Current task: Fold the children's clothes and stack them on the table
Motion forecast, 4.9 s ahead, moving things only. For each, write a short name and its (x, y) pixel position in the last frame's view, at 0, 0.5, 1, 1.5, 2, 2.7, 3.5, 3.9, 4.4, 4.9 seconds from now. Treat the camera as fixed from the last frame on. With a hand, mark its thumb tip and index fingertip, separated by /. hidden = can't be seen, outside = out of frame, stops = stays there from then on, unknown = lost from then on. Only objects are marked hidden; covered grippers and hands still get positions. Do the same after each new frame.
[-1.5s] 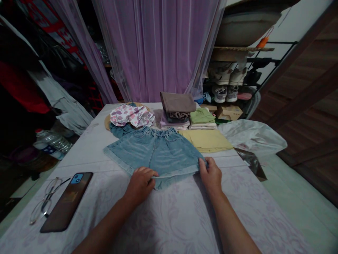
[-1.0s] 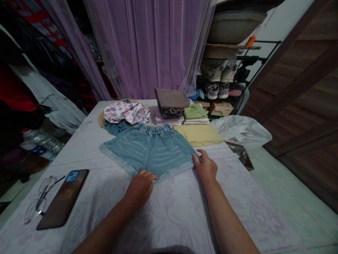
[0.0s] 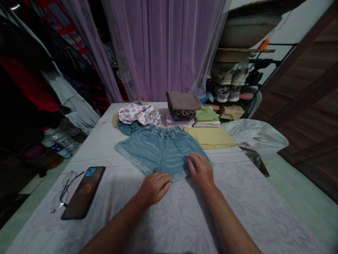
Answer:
blue denim shorts: (162, 150) (162, 150) (161, 150) (161, 151) (160, 152) (159, 151) (159, 151) (159, 150) (163, 136) (177, 164)
left hand: (169, 183)/(173, 179) (145, 167)/(147, 163) (152, 172)/(145, 179) (160, 178)/(163, 171) (160, 178)/(163, 171) (158, 174)/(161, 169) (157, 177)/(161, 166) (152, 173)/(158, 163) (138, 147)/(141, 144) (149, 186)/(157, 184)
right hand: (190, 160)/(187, 157) (165, 174)/(163, 171) (162, 178)/(161, 183) (197, 149)/(199, 146) (193, 147)/(191, 148) (174, 137)/(170, 134) (163, 134)/(164, 129) (164, 130)/(166, 130) (165, 106)/(168, 107) (212, 155)/(209, 146)

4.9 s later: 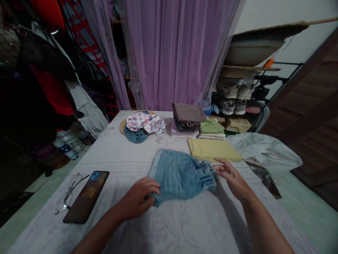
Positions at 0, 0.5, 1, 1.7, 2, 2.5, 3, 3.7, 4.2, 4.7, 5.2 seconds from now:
blue denim shorts: (181, 175) (181, 179) (168, 167) (167, 169) (166, 170) (165, 169) (171, 174) (170, 177) (174, 173) (172, 172) (169, 176)
left hand: (151, 196)/(159, 194) (165, 161)/(161, 161) (148, 155)/(142, 140) (154, 152)/(154, 152) (155, 151)/(155, 146) (151, 144)/(151, 144) (176, 164)/(177, 156) (173, 167)/(172, 154) (174, 162)/(173, 154) (171, 159)/(168, 151) (170, 160)/(167, 150)
right hand: (216, 168)/(213, 159) (200, 171)/(200, 166) (196, 152)/(193, 150) (191, 165)/(190, 162) (192, 162)/(191, 155) (191, 155)/(193, 152) (188, 160)/(190, 156) (183, 156)/(179, 158) (195, 152)/(193, 152) (192, 153)/(193, 154) (174, 162)/(170, 157)

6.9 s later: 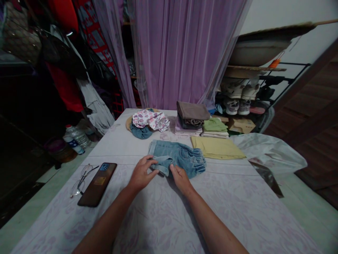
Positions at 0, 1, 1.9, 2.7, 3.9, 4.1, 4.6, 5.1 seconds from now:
blue denim shorts: (176, 157) (175, 158) (173, 159) (168, 163) (170, 161) (170, 161) (167, 161) (167, 162)
left hand: (156, 171)/(157, 163) (147, 170)/(151, 169) (150, 150)/(149, 147) (150, 156)/(150, 156) (154, 155)/(148, 159) (154, 161)/(149, 157) (144, 155)/(143, 151) (155, 146)/(155, 145)
right hand: (171, 164)/(166, 172) (165, 165)/(165, 166) (171, 173)/(168, 167) (196, 157)/(199, 159) (199, 156)/(201, 154) (198, 157)/(201, 151) (194, 152)/(196, 149) (190, 153)/(190, 151)

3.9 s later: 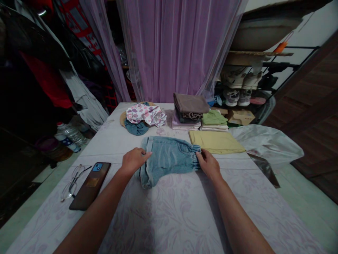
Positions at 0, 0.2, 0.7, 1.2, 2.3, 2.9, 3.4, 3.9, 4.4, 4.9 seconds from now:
blue denim shorts: (167, 157) (167, 157) (164, 158) (164, 159) (166, 120) (168, 163) (165, 163) (164, 162) (166, 161) (168, 162)
left hand: (149, 153)/(144, 157) (149, 158)/(145, 154) (139, 152)/(138, 148) (151, 143)/(151, 141) (138, 118)/(139, 112) (152, 165)/(147, 167) (162, 147)/(162, 140) (147, 142)/(148, 140) (151, 155)/(144, 159) (152, 154)/(156, 144)
right hand: (197, 152)/(199, 149) (196, 152)/(199, 146) (192, 148)/(194, 144) (187, 149)/(188, 146) (195, 128)/(194, 121) (194, 175)/(190, 173) (173, 164)/(173, 153) (189, 157)/(189, 149) (193, 157)/(196, 151) (191, 159)/(194, 156)

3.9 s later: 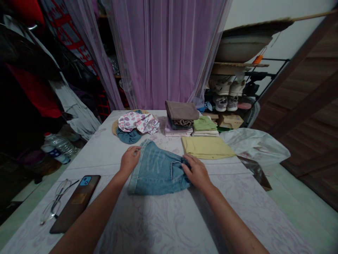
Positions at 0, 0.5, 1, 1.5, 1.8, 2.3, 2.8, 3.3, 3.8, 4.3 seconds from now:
blue denim shorts: (157, 171) (159, 170) (161, 171) (166, 164) (160, 137) (164, 166) (162, 166) (161, 166) (162, 166) (158, 166)
left hand: (140, 151)/(141, 149) (144, 164)/(137, 169) (145, 163)/(149, 153) (145, 143)/(146, 142) (134, 137)/(135, 136) (140, 166)/(140, 164) (136, 160)/(136, 154) (135, 170)/(137, 159) (138, 171)/(140, 171) (147, 160)/(140, 160)
right hand: (182, 164)/(182, 156) (186, 164)/(189, 158) (184, 167)/(187, 164) (194, 155)/(188, 142) (200, 154)/(188, 150) (193, 172)/(185, 173) (182, 173)/(179, 167) (182, 176)/(179, 169) (176, 175)/(176, 177) (158, 182)/(157, 168)

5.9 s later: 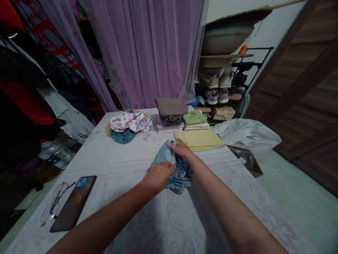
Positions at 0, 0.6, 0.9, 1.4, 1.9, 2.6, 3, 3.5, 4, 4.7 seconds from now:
blue denim shorts: (173, 165) (172, 169) (172, 170) (175, 166) (150, 162) (151, 162) (150, 165) (153, 166) (151, 168) (156, 162)
left hand: (168, 173)/(175, 170) (147, 180)/(158, 173) (157, 191)/(163, 178) (162, 178)/(169, 168) (136, 157)/(136, 155) (143, 157)/(139, 161) (145, 159)/(145, 158) (150, 169)/(151, 168) (158, 174)/(154, 155) (153, 179)/(150, 156)
right hand: (167, 143)/(176, 138) (182, 149)/(181, 143) (181, 154)/(183, 154) (180, 149)/(180, 145) (173, 151)/(172, 152) (165, 156)/(165, 151) (160, 152)/(160, 145) (158, 167)/(162, 157) (156, 166)/(158, 167) (162, 153)/(160, 146)

